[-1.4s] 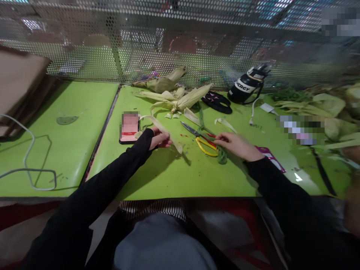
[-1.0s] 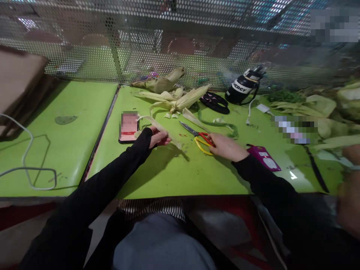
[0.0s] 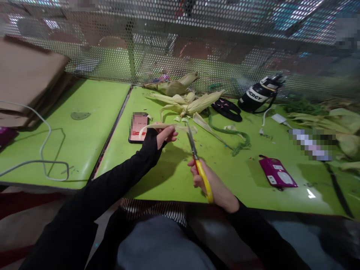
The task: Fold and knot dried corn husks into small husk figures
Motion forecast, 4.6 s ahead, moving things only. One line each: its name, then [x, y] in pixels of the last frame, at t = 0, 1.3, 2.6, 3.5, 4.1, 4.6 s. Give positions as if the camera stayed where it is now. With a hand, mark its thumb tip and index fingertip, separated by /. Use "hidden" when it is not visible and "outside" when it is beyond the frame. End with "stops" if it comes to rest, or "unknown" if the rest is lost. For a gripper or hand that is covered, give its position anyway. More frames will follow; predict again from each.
pale corn husk strip: [166, 127] [180, 143] [185, 139] [188, 149] [186, 135] [177, 133]
red and yellow scissors: hidden [221, 148] [231, 160] [228, 161] [227, 151] [227, 151]
left hand: [176, 125]/[170, 127] [185, 148]/[184, 153] [182, 149]/[178, 157] [185, 156]/[181, 163] [187, 144]/[183, 149] [181, 138]/[176, 140]

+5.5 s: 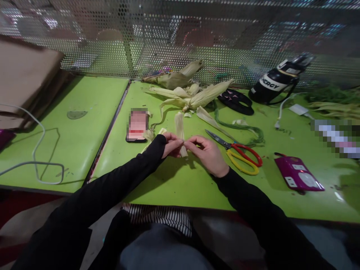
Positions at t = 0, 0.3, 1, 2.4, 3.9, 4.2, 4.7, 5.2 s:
pale corn husk strip: [181, 133] [184, 138] [178, 130] [186, 161] [171, 151] [175, 156] [179, 157] [193, 162]
thin corn husk sliver: hidden hidden hidden hidden [229, 181] [204, 182] stops
left hand: [184, 140]/[178, 143] [186, 144]/[178, 146] [183, 139]/[177, 142] [187, 145]/[185, 151] [178, 129]/[175, 133] [185, 138]/[177, 134] [183, 140]/[181, 144] [187, 139]/[182, 141]
right hand: [185, 141]/[185, 145] [212, 124]/[212, 133] [180, 153]/[179, 153] [187, 142]/[188, 142] [209, 165]/[209, 162] [183, 143]/[181, 139] [186, 142]/[184, 140] [186, 142]/[184, 141]

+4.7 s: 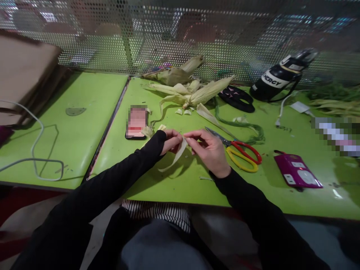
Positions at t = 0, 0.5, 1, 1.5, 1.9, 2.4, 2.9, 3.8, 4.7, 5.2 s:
pale corn husk strip: [178, 154] [192, 159] [180, 157] [172, 161] [166, 160] [178, 157] [174, 155] [176, 155] [174, 155] [169, 158]

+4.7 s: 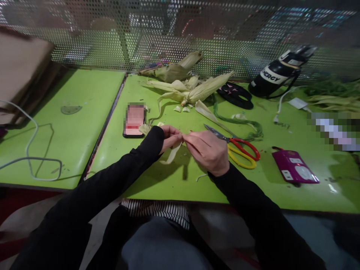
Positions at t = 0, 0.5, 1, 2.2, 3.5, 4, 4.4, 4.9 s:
pale corn husk strip: [173, 153] [168, 156] [172, 152] [177, 148] [178, 147] [174, 149] [177, 151] [178, 149]

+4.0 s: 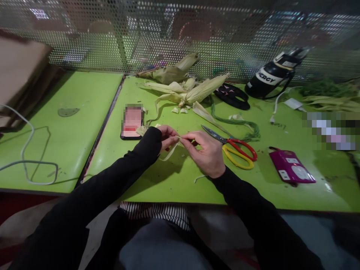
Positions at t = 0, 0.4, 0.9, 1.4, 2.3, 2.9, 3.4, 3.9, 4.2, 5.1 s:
left hand: [179, 138]/[175, 138] [183, 139]/[176, 141] [184, 140]/[176, 139] [187, 142]/[176, 144] [184, 139]/[176, 145] [182, 137]/[176, 141] [184, 139]/[176, 143] [183, 139]/[174, 141] [183, 143]/[176, 142] [182, 140]/[175, 142]

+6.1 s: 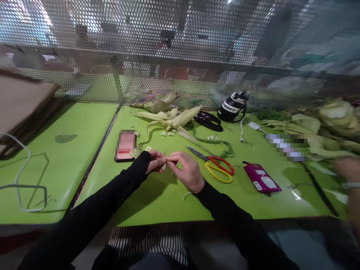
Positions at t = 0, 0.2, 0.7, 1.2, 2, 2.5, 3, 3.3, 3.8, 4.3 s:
pale corn husk strip: [164, 165] [164, 159] [166, 157] stops
left hand: [171, 159]/[164, 160] [171, 160]/[164, 160] [171, 159]/[164, 161] [173, 155]/[164, 157] [170, 159]/[165, 158] [169, 155]/[165, 156] [170, 158]/[166, 155] [168, 157]/[163, 154] [167, 158]/[164, 153] [168, 155]/[166, 154]

